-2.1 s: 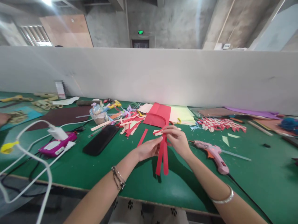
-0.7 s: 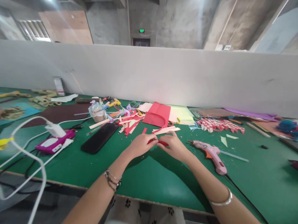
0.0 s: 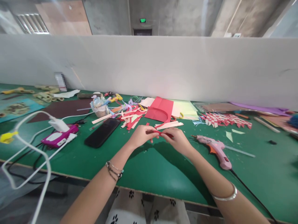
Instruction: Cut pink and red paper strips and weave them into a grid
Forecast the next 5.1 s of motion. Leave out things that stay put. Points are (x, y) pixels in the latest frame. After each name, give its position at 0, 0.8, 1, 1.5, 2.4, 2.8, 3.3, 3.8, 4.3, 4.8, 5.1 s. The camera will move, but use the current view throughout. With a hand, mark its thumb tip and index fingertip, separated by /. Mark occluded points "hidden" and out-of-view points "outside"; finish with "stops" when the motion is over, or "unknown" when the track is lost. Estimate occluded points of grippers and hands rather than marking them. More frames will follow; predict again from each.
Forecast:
folded red paper strip: (157, 132) (159, 132) (158, 131) (157, 126) (160, 120) (161, 122) (157, 132) (154, 131) (139, 142) (142, 139) (144, 143)
pale pink paper strip: (167, 125) (167, 125) (167, 125) (167, 125) (167, 125) (167, 125) (167, 125) (167, 125) (160, 124) (162, 131) (166, 140)
curved red paper strip: (162, 111) (162, 111) (162, 111) (162, 111) (162, 111) (162, 111) (162, 111) (162, 111) (162, 111) (157, 118) (152, 124)
left hand: (159, 134)/(159, 136) (159, 132)/(160, 134) (158, 130)/(158, 134) (150, 122)/(149, 127) (146, 117)/(145, 122) (144, 118)/(144, 121) (152, 118)/(154, 117) (161, 130)/(159, 139) (153, 127)/(151, 132) (149, 121)/(152, 129) (154, 125)/(156, 130)
right hand: (161, 134)/(161, 139) (162, 133)/(164, 139) (162, 134)/(163, 138) (167, 132)/(165, 134) (178, 119)/(177, 126) (179, 121)/(181, 131) (172, 127)/(177, 138) (167, 121)/(167, 129) (162, 125)/(163, 126) unknown

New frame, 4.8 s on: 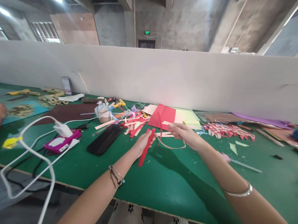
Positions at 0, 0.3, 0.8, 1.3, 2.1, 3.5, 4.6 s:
folded red paper strip: (147, 148) (149, 152) (153, 166) (150, 150) (156, 150) (152, 151) (151, 137)
pale pink paper strip: (171, 143) (177, 154) (178, 147) (175, 130) (177, 138) (173, 147) (186, 141)
curved red paper strip: (163, 129) (160, 138) stops
left hand: (154, 129)/(156, 137) (159, 134)/(161, 139) (171, 156)/(176, 160) (162, 137)/(165, 143) (159, 134)/(165, 138) (157, 134)/(163, 138) (153, 129)/(154, 135)

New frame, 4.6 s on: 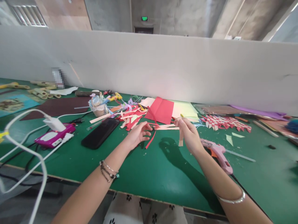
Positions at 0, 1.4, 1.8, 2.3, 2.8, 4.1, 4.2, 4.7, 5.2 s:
folded red paper strip: (147, 130) (166, 127) (167, 127) (165, 126) (165, 127) (171, 128) (172, 128) (170, 118) (174, 123)
pale pink paper strip: (181, 133) (175, 133) (176, 130) (178, 129) (177, 131) (162, 136) (162, 136) (165, 134) (164, 137)
left hand: (149, 122)/(149, 128) (152, 131)/(154, 137) (152, 130)/(154, 137) (152, 130)/(153, 136) (153, 131)/(154, 137) (160, 133)/(164, 128) (160, 133)/(164, 131) (157, 128)/(158, 126) (157, 129)/(159, 125)
right hand: (180, 120)/(177, 128) (187, 117)/(183, 120) (189, 116)/(185, 123) (189, 116)/(185, 123) (184, 119)/(181, 125) (159, 134)/(159, 143) (158, 136)/(159, 145) (159, 136)/(163, 129) (160, 132)/(160, 139)

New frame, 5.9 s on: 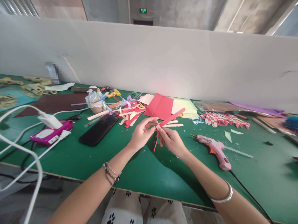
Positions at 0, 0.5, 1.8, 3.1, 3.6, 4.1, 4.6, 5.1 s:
folded red paper strip: (171, 118) (169, 126) (163, 110) (152, 142) (152, 144) (141, 133) (153, 133) (162, 146)
pale pink paper strip: (162, 138) (164, 146) (161, 132) (152, 186) (151, 189) (145, 174) (140, 195) (147, 192)
pale pink paper strip: (171, 122) (171, 122) (171, 122) hidden (171, 108) (193, 126) (181, 140) (184, 143)
left hand: (156, 128)/(158, 120) (157, 127)/(158, 120) (155, 125)/(154, 127) (140, 155)/(140, 161) (140, 156)/(140, 162) (132, 148)/(132, 153) (137, 146)/(137, 155) (146, 154)/(143, 162)

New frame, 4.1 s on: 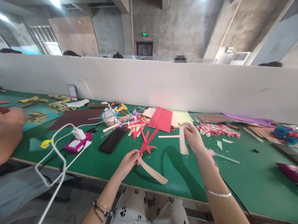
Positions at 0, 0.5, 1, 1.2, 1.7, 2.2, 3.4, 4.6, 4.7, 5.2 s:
folded red paper strip: (149, 142) (157, 142) (164, 152) (164, 154) (164, 153) (163, 151) (161, 149) (163, 148) (164, 149) (166, 145)
pale pink paper strip: (152, 172) (150, 182) (155, 183) (154, 187) (156, 181) (158, 181) (158, 179) (157, 180) (157, 180) (163, 175)
pale pink paper strip: (183, 138) (176, 149) (178, 152) (178, 154) (179, 162) (175, 165) (177, 160) (178, 156) (178, 157) (175, 157)
left hand: (142, 153)/(142, 158) (147, 151)/(147, 158) (153, 158)/(150, 164) (152, 159)/(150, 166) (153, 159)/(152, 164) (152, 159)/(152, 162) (151, 155)/(152, 159) (153, 154)/(152, 157) (154, 154)/(153, 157) (157, 153)/(157, 154)
right hand: (181, 127)/(181, 127) (178, 145)/(180, 145) (176, 146)/(177, 145) (176, 147)/(177, 146) (175, 148)/(175, 148) (175, 147)/(172, 146) (172, 146)/(171, 150) (173, 147)/(169, 155) (173, 147)/(169, 154) (168, 150)/(166, 156)

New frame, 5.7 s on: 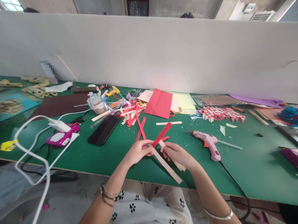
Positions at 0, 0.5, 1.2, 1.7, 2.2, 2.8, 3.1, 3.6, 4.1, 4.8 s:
pale pink paper strip: (172, 156) (173, 158) (171, 157) (168, 157) (171, 159) (171, 160) stops
right hand: (162, 145)/(162, 152) (161, 144)/(162, 154) (160, 143)/(160, 150) (160, 144)/(160, 151) (161, 146)/(158, 151) (161, 146)/(157, 150) (160, 146)/(158, 151) (161, 148)/(159, 154) (157, 146)/(155, 152) (158, 145)/(155, 151)

